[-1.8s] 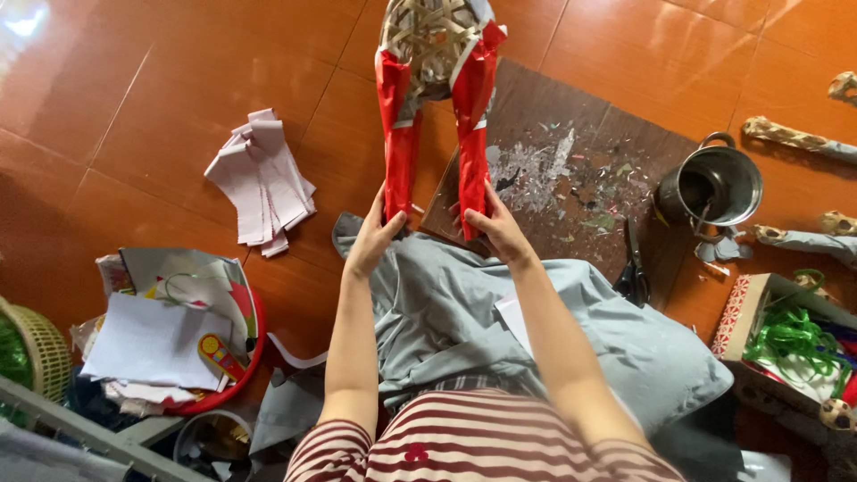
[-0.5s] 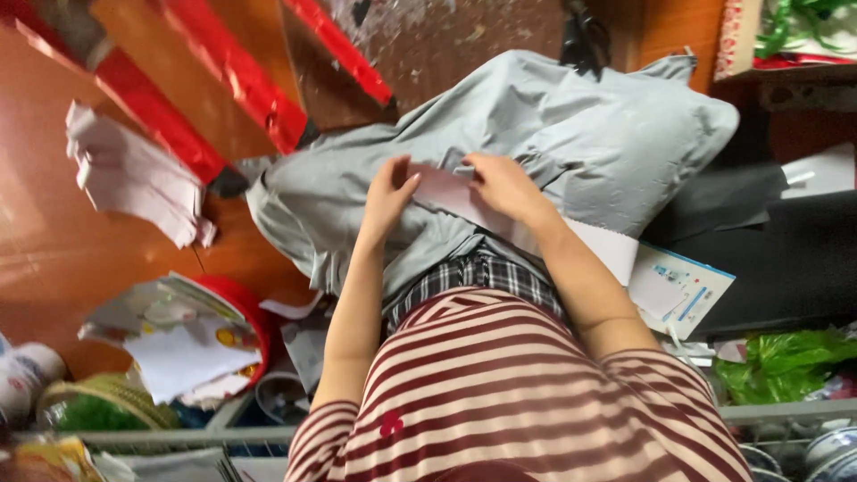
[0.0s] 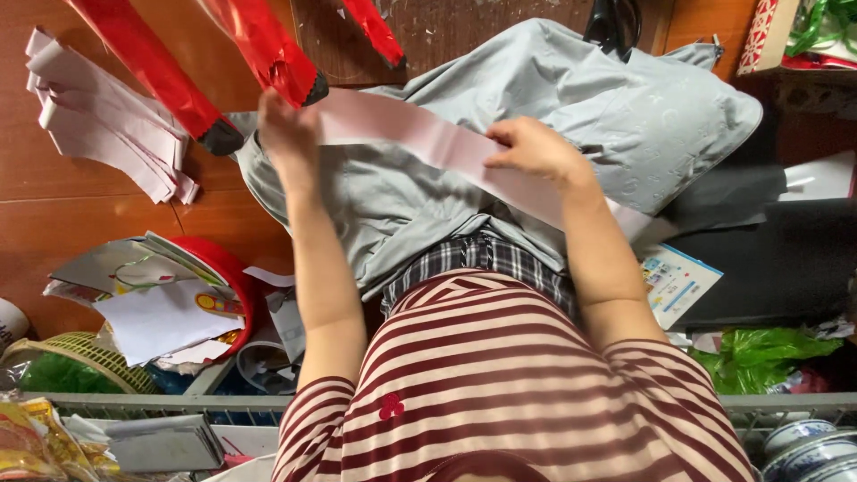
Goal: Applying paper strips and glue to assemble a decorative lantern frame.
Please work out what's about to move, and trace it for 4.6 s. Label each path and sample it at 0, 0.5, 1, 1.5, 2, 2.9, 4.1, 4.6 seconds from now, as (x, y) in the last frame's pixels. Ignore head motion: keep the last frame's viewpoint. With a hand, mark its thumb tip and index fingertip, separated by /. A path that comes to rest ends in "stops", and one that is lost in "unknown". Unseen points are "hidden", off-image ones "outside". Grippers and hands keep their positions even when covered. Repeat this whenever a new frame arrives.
white-backed red paper strip: (422, 134) (395, 104) (388, 119) (375, 129) (448, 191) (495, 196) outside (487, 15)
white-backed red paper strip: (562, 208) (543, 196) (530, 184) (502, 172) (516, 163) hidden hidden hidden
left hand: (316, 107)/(277, 91) (464, 167)/(457, 109) (474, 155)/(471, 149) (479, 151)/(473, 142) (476, 152)/(468, 122) (492, 127)/(514, 136) (487, 110)/(483, 78) (478, 78)/(473, 63)
right hand: (487, 164)/(483, 146) (491, 155)/(488, 151) (481, 147)/(481, 148) (482, 138)/(480, 147) (483, 115)/(481, 136) (398, 294)/(403, 291) outside outside

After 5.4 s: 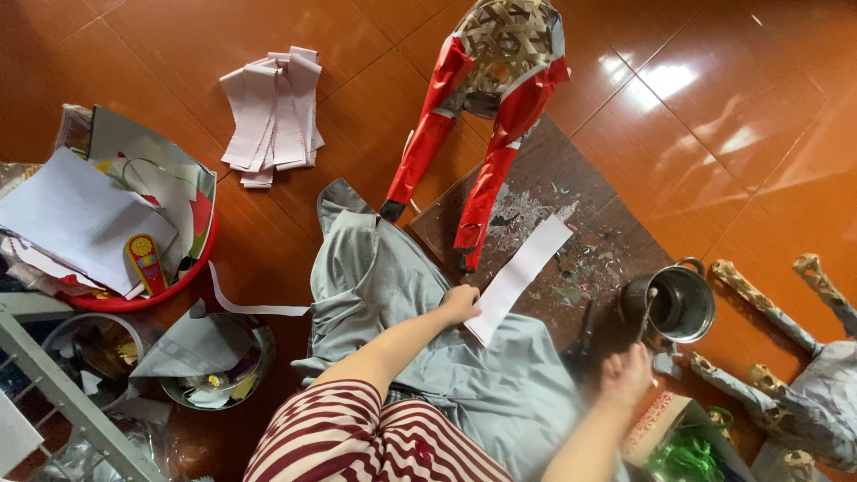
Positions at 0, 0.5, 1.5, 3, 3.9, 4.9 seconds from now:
white-backed red paper strip: (518, 278) (508, 290) (511, 276) (512, 295) (491, 307) (507, 304)
white-backed red paper strip: hidden (551, 250) (557, 229) (532, 309) stops
wooden glue stick: (644, 321) (642, 324) (596, 315) (545, 350) (583, 283) (683, 316)
left hand: (483, 309)/(477, 299) (477, 290)/(474, 288) (479, 298)/(478, 287) (496, 297)/(505, 306) (455, 338)/(463, 350) (473, 342)/(486, 338)
right hand: (640, 345)/(641, 338) (622, 350)/(617, 343) (601, 331)/(601, 326) (495, 414)/(500, 394) (529, 320)/(530, 302) (630, 354)/(622, 345)

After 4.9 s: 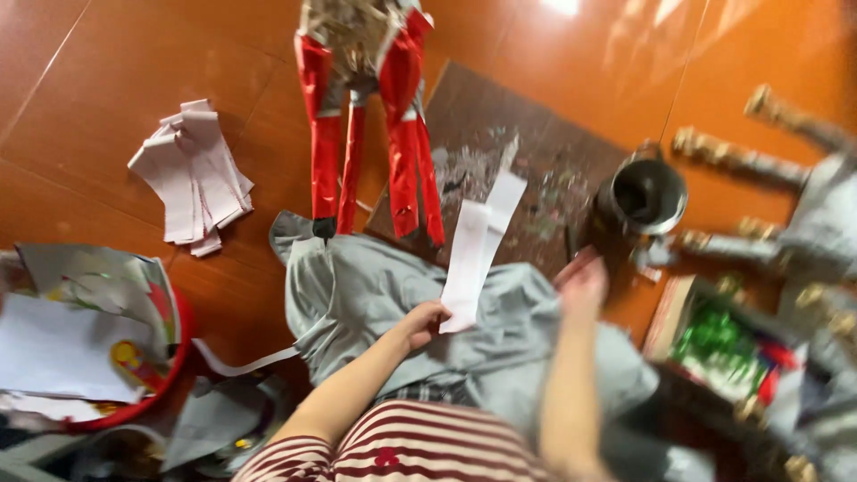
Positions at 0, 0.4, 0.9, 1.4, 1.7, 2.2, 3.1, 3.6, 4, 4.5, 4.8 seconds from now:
bamboo horse frame with red legs: (364, 74) (364, 74) (364, 74) (364, 74) (364, 74) (373, 90) (406, 95) (405, 90) (410, 89) (415, 75) (431, 95)
white-backed red paper strip: (467, 265) (495, 256) (350, 303) (376, 181) (389, 130) (396, 149) (434, 142) (434, 149) (434, 128) (373, 86) (386, 100)
left hand: (452, 313)/(463, 304) (484, 260)/(497, 240) (286, 274)/(289, 256) (331, 176)/(332, 168) (305, 116)/(302, 110) (321, 124)/(324, 141) (387, 139)/(398, 118) (393, 131)/(397, 116) (400, 148)/(403, 130) (366, 87)/(368, 77) (365, 97)/(375, 98)
right hand: (599, 256)/(589, 251) (496, 290)/(493, 283) (447, 353)/(439, 359) (412, 156)/(405, 160) (452, 115)/(447, 114) (445, 154)/(432, 140) (467, 143)/(467, 147) (467, 151)/(469, 159) (448, 124)/(440, 126) (427, 100)/(410, 99) (408, 122)/(424, 101)

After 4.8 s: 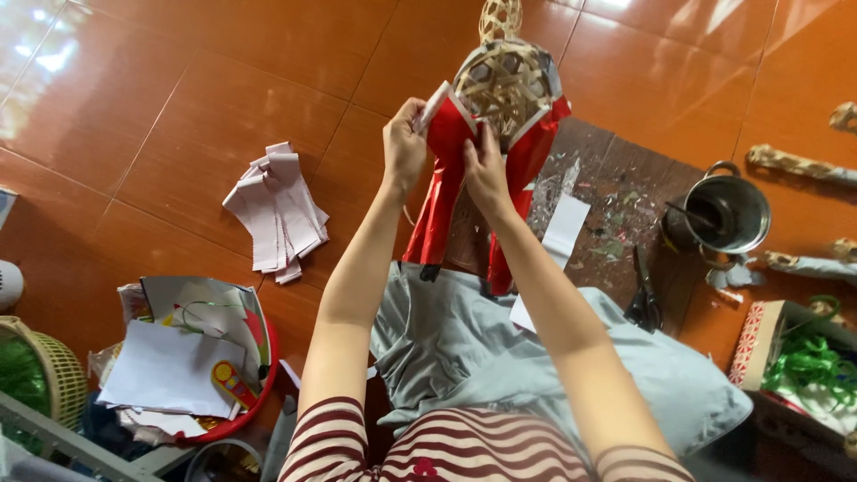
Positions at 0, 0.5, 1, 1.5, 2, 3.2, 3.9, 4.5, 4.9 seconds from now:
bamboo horse frame with red legs: (495, 114) (502, 111) (501, 109) (496, 117) (483, 118) (494, 117) (496, 120) (498, 136) (498, 136)
white-backed red paper strip: (446, 118) (452, 115) (453, 125) (452, 143) (431, 141) (437, 148) (438, 146) (454, 131) (454, 131)
white-backed red paper strip: (558, 241) (558, 241) (558, 241) (558, 241) (558, 241) (558, 241) (558, 241) (573, 263) (543, 256)
left hand: (425, 117)/(435, 118) (437, 100)/(445, 102) (441, 90)/(445, 97) (436, 121)/(444, 96) (400, 135)/(410, 121) (433, 189)/(422, 156) (430, 175)/(417, 146) (469, 313)/(480, 317) (519, 290)/(507, 272)
right hand: (468, 138)/(485, 116) (476, 117)/(460, 129) (473, 120)/(457, 135) (467, 129)/(452, 142) (462, 140)/(459, 124) (446, 140)/(425, 129) (450, 140)/(424, 123) (586, 247)/(592, 243) (666, 266)/(664, 260)

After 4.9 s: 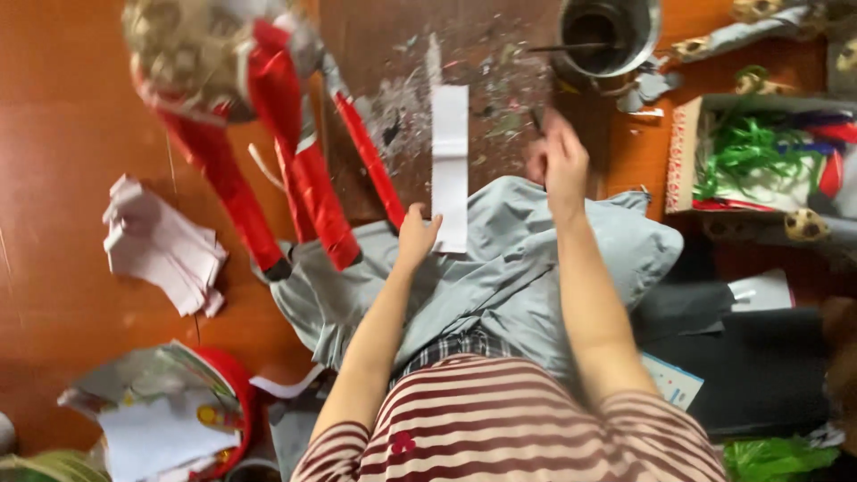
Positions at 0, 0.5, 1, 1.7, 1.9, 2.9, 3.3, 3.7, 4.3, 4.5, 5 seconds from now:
white-backed red paper strip: (450, 167) (456, 171) (459, 165) (458, 165) (456, 156) (443, 166) (445, 188) (449, 207) (453, 207) (444, 208) (401, 192)
wooden glue stick: (565, 48) (583, 76) (574, 73) (465, 115) (457, 181) (466, 258) (467, 184) (433, 160) (588, 65) (584, 91) (584, 91)
left hand: (440, 216)/(421, 203) (440, 231)/(439, 215) (442, 228)/(447, 213) (445, 214)/(449, 216) (452, 216)/(457, 208) (441, 192)/(457, 183) (444, 237)/(465, 231) (444, 254)/(462, 252) (454, 243)/(462, 233) (448, 225)/(449, 206) (409, 199)/(412, 175)
right hand: (549, 132)/(547, 124) (568, 95)/(565, 101) (580, 116)/(576, 107) (493, 151)/(482, 132) (496, 211)/(487, 197) (498, 302)/(493, 282) (506, 230)/(491, 204) (464, 197)/(450, 173) (615, 78)/(603, 70) (566, 137)/(535, 149) (424, 210)/(424, 187)

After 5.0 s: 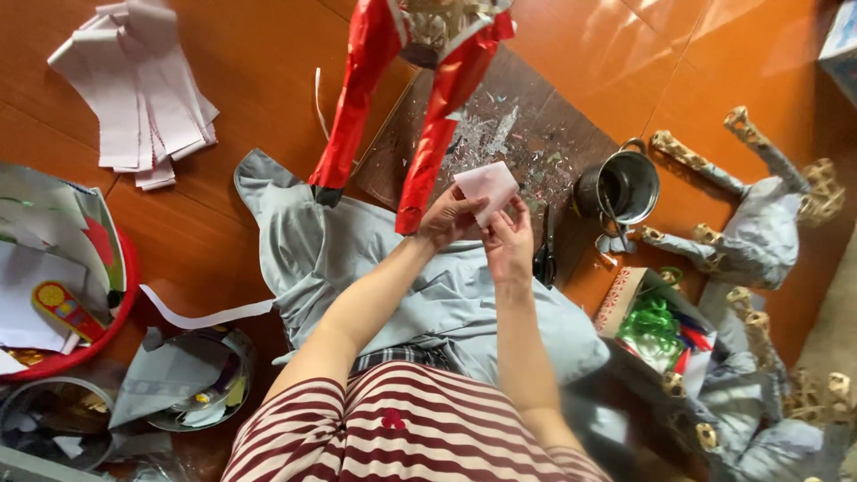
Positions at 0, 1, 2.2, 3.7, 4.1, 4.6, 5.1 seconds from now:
bamboo horse frame with red legs: (422, 54) (433, 63) (477, 83) (463, 65) (465, 69) (478, 66) (454, 65)
white-backed red paper strip: (486, 190) (488, 101) (476, 114) (515, 98) (486, 97) (495, 96) (478, 99)
left hand: (483, 199)/(490, 185) (448, 104)/(442, 136) (443, 112)/(458, 101) (461, 125)/(507, 96) (488, 149)/(460, 59) (490, 153)/(470, 67) (484, 154)/(456, 75)
right hand: (496, 215)/(506, 199) (509, 111)/(550, 44) (476, 142)/(470, 118) (508, 116)/(508, 106) (507, 97)/(499, 96) (513, 101)/(508, 103) (508, 69)/(499, 76)

